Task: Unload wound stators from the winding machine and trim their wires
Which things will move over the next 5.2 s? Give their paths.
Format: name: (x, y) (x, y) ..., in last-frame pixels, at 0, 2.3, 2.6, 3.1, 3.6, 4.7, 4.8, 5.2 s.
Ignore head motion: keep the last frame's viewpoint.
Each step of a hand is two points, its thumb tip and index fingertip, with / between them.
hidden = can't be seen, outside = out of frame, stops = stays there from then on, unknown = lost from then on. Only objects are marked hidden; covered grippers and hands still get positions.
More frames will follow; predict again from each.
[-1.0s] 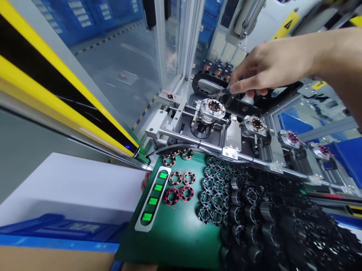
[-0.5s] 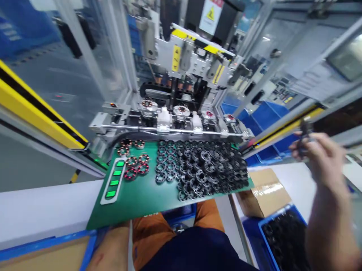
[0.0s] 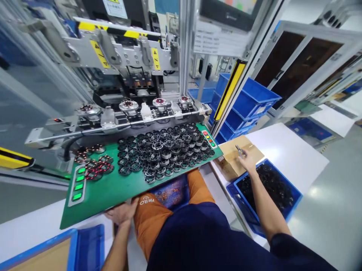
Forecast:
copper-wound stator: (88, 108) (86, 191) (87, 186) hidden hidden hidden hidden hidden
copper-wound stator: (128, 104) (109, 182) (102, 178) hidden hidden hidden hidden hidden
red-wound stator: (160, 101) (160, 101) (160, 101) (160, 101) (160, 100) (153, 81) (138, 91) (81, 204)
red-wound stator: (186, 99) (186, 99) (186, 99) (186, 99) (184, 99) (188, 129) (184, 160) (114, 195)
left hand: (137, 195)/(124, 199) (91, 198)/(86, 203) (92, 189)/(93, 186) (98, 118)/(99, 116) (163, 106)/(158, 103) (157, 86)/(150, 89) (144, 97)/(136, 100) (88, 208)/(85, 211)
right hand: (236, 154)/(239, 152) (112, 183)/(117, 188) (102, 185)/(106, 179) (158, 91)/(167, 80) (188, 105)/(185, 100) (186, 132)/(191, 139) (184, 165)/(195, 167) (114, 200)/(120, 200)

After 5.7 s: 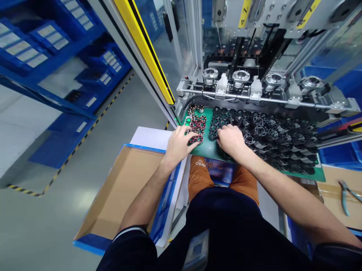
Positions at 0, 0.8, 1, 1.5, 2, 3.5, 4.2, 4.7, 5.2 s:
unwound stator core: hidden (239, 148) (263, 152) (285, 158) (219, 148) (221, 152) (237, 120) (292, 65) (281, 73)
unwound stator core: (219, 135) (253, 150) (274, 153) (298, 163) (347, 176) (323, 175) outside (321, 75) (312, 78)
left hand: (198, 142)/(198, 136) (244, 162)/(233, 138) (262, 165)/(252, 144) (283, 171)/(267, 146) (221, 150)/(215, 143) (223, 153)/(217, 146) (236, 127)/(227, 115) (281, 75)/(282, 65) (268, 83)/(273, 74)
right hand: (218, 138)/(220, 137) (248, 163)/(267, 154) (263, 169)/(269, 142) (297, 173)/(288, 148) (338, 174)/(352, 170) (320, 171)/(323, 171) outside (309, 82)/(313, 72) (305, 87)/(304, 79)

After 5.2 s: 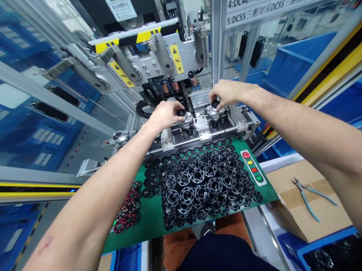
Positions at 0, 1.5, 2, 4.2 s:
unwound stator core: hidden (145, 196) (99, 250) (147, 237)
left hand: (182, 120)/(183, 111) (150, 201)/(146, 194) (102, 264)/(93, 241) (154, 238)/(144, 228)
right hand: (217, 110)/(211, 104) (129, 201)/(135, 192) (148, 197)/(153, 192) (270, 198)/(280, 189)

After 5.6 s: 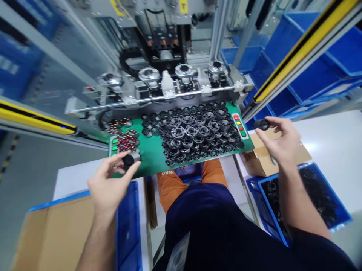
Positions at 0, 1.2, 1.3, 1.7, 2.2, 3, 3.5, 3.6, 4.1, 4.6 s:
red-wound stator: (131, 160) (131, 160) (131, 160) (131, 160) (131, 160) (131, 160) (131, 160) (131, 160) (131, 159) (167, 198)
unwound stator core: (131, 160) (106, 71) (106, 71) (108, 75) stops
unwound stator core: (262, 124) (147, 66) (147, 66) (148, 68) stops
left hand: (139, 161)/(128, 152) (109, 79)/(103, 68) (111, 76)/(103, 68) (115, 87)/(110, 67) (116, 88)/(101, 64) (109, 85)/(110, 74) (105, 92)/(89, 67) (92, 113)/(90, 102) (136, 159)/(134, 160) (178, 203)/(149, 197)
right hand: (254, 129)/(262, 118) (137, 73)/(146, 64) (138, 74)/(147, 64) (147, 78)/(148, 67) (153, 93)/(144, 68) (174, 73)/(177, 59) (225, 65)/(232, 39) (243, 92)/(252, 61) (246, 142)/(247, 131) (249, 142)/(245, 135)

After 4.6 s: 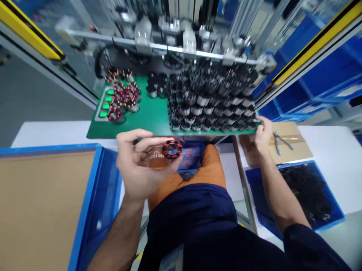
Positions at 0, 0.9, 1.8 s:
red-wound stator: (173, 149) (200, 163) (208, 150)
left hand: (185, 158)/(153, 135) (195, 173)/(195, 165) (207, 160)/(203, 145)
right hand: (259, 126)/(255, 119) (202, 167)/(200, 147) (212, 147)/(209, 144)

